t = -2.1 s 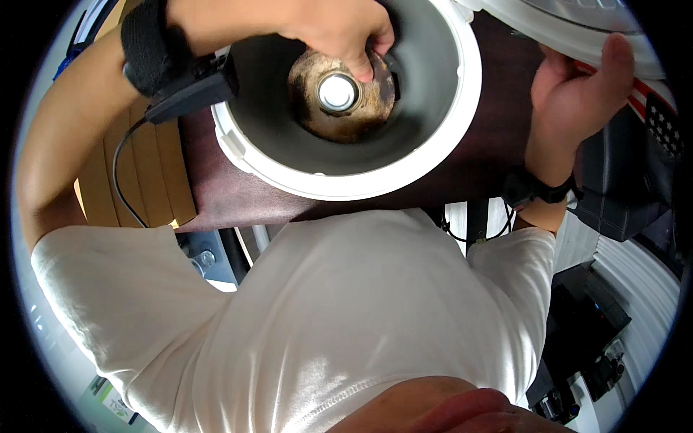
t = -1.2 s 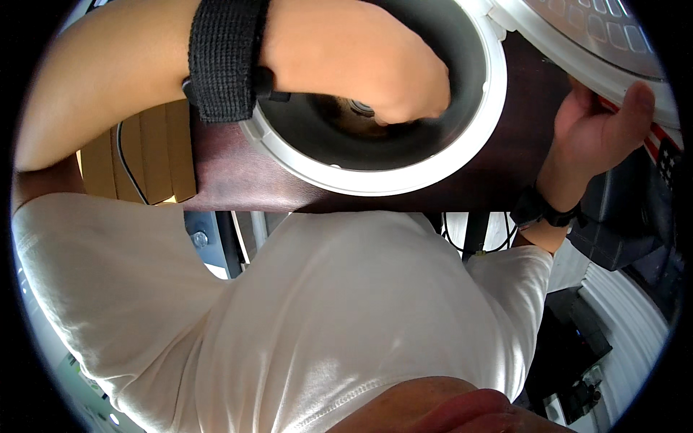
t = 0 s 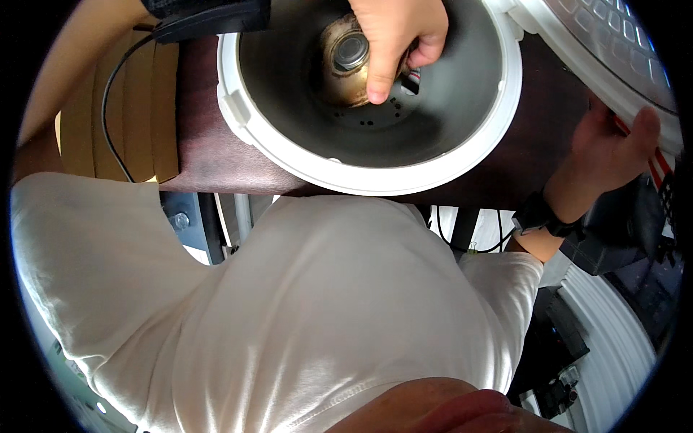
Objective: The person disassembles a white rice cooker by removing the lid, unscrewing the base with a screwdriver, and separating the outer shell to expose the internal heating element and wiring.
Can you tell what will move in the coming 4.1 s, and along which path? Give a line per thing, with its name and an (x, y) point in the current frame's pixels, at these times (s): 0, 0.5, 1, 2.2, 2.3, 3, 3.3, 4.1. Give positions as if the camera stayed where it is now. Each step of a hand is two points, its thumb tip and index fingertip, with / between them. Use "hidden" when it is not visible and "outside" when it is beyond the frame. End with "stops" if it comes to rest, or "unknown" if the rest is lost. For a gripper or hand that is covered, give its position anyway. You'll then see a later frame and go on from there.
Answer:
white rice cooker: (370, 87) (371, 86) (365, 84) (394, 59) (398, 61) (389, 57) (394, 54) (386, 113)
round scorched heating plate: (352, 56) (350, 62) (334, 69) (376, 64) (384, 64) (390, 81) stops
American flag pattern screwdriver: (658, 168) (649, 132) (622, 207) (533, 31) (523, 21) (474, 19) (476, 30) (499, 79)
left hand: (381, 94)/(386, 70) (401, 91)/(396, 66) (404, 80)/(399, 55) (383, 58)/(419, 24) (388, 58)/(423, 25) outside outside outside
right hand: (633, 100)/(635, 77) (621, 94)/(645, 90) (598, 225)/(622, 143) outside outside (462, 10)/(476, 13) (477, 45)/(492, 21) (507, 102)/(522, 71)

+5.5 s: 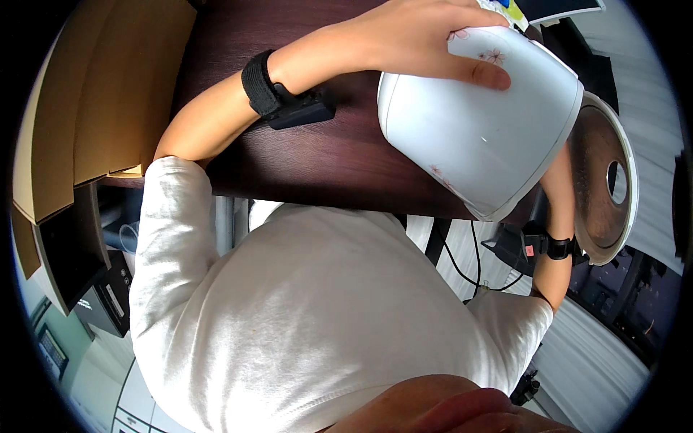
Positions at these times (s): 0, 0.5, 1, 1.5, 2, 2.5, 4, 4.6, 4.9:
white rice cooker: (479, 119) (480, 120) (481, 119) (479, 123) (484, 130) (483, 129) (500, 116) (504, 112) (495, 128)
American flag pattern screwdriver: hidden hidden hidden hidden hidden hidden (599, 158) (592, 118) (597, 122)
left hand: (493, 86)/(518, 47) (500, 92)/(518, 49) (498, 90)/(514, 45) (497, 95)/(514, 49) (499, 107)/(506, 53) (499, 111)/(507, 45) (422, 67)/(489, 21) (431, 85)/(466, 41) (444, 111)/(539, 59)
right hand: (523, 140)/(525, 119) (520, 141)/(521, 128) (517, 135)/(518, 124) (527, 138)/(529, 122) (547, 160)/(545, 151) (549, 179)/(547, 172) (574, 154)/(579, 130) (562, 107)/(567, 82) (547, 86)/(550, 62)

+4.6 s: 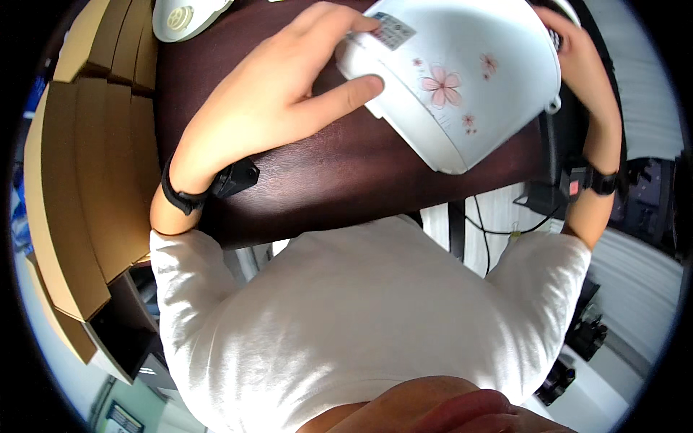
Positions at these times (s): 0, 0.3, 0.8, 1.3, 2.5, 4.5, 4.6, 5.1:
white rice cooker: (455, 76) (443, 101) (438, 120) (422, 77) (389, 53) (397, 28) (396, 27) (392, 31)
American flag pattern screwdriver: (556, 39) (563, 41) (575, 43) (585, 46) (590, 89) outside outside (582, 14)
left hand: (360, 88)/(375, 27) (377, 112)/(445, 9) (418, 119)/(512, 21) (478, 57)/outside outside (433, 32)/outside (439, 30)/outside (440, 27)/outside
right hand: (519, 41)/(513, 12) (485, 29)/(479, 1) (511, 28)/(517, 2) (581, 59)/(585, 40) (623, 104)/(630, 78) unknown

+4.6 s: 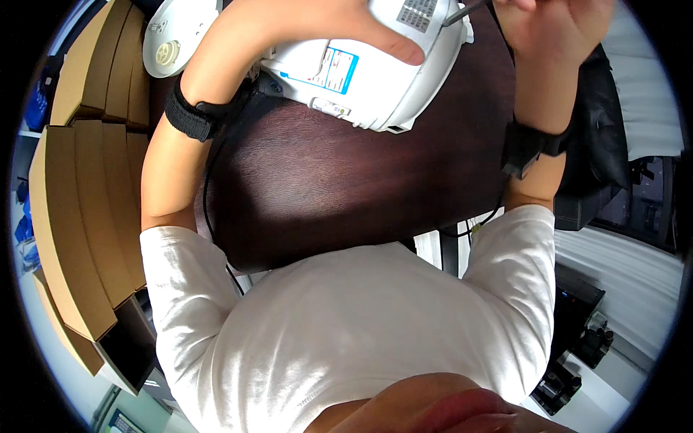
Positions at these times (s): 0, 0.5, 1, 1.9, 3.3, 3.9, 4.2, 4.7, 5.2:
white rice cooker: (368, 65) (363, 70) (363, 68) (364, 69) (365, 63) (364, 67) (362, 72) (359, 74) (346, 78)
American flag pattern screwdriver: (471, 9) (560, 36) (552, 1) (438, 30) outside (462, 29) (461, 30) (459, 34) (406, 35)
left hand: (410, 65)/outside (410, 63)/outside (406, 55)/outside (408, 59)/(397, 8) (410, 55)/outside (414, 46)/(406, 0) (398, 50)/(399, 10) (407, 55)/(413, 2) (397, 60)/outside

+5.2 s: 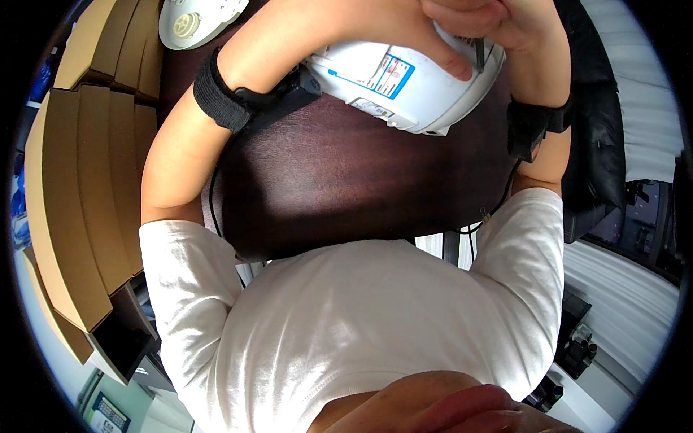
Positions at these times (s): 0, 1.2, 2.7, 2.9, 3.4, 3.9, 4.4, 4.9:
white rice cooker: (406, 76) (422, 71) (409, 60) (397, 72) (394, 95) (377, 123) (380, 117) (361, 87)
American flag pattern screwdriver: (480, 50) (544, 65) (499, 98) (524, 103) (508, 104) (505, 140) (501, 100) (474, 60)
left hand: (461, 70)/(482, 10) (461, 73)/outside (373, 160)/(416, 52) (338, 172)/(381, 81) (340, 108)/(345, 42) (427, 149)/(453, 31) (375, 122)/outside (388, 99)/(366, 6)

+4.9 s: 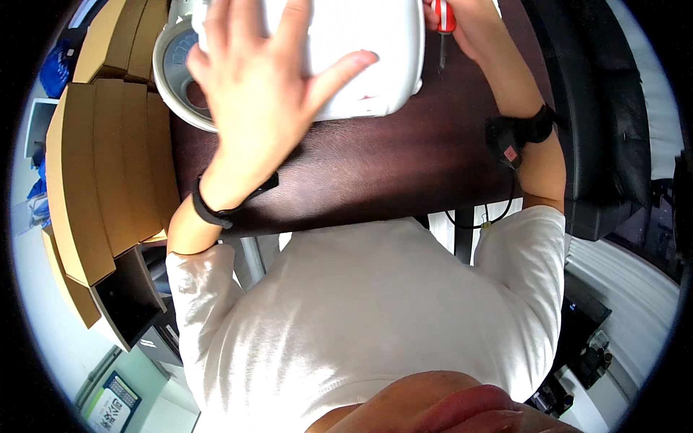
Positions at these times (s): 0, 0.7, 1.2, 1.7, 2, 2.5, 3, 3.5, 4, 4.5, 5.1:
white rice cooker: (330, 54) (348, 35) (351, 23) (352, 19) (354, 23) (348, 21) (340, 28) (330, 24) (324, 15) (323, 15) (348, 20)
American flag pattern screwdriver: (444, 17) (595, 7) outside (570, 3) (576, 9) outside outside outside outside outside (453, 15)
left hand: (355, 61)/outside (390, 34)/outside (393, 23)/outside (390, 21)/outside (394, 24)/outside (391, 13)/outside outside outside outside outside outside

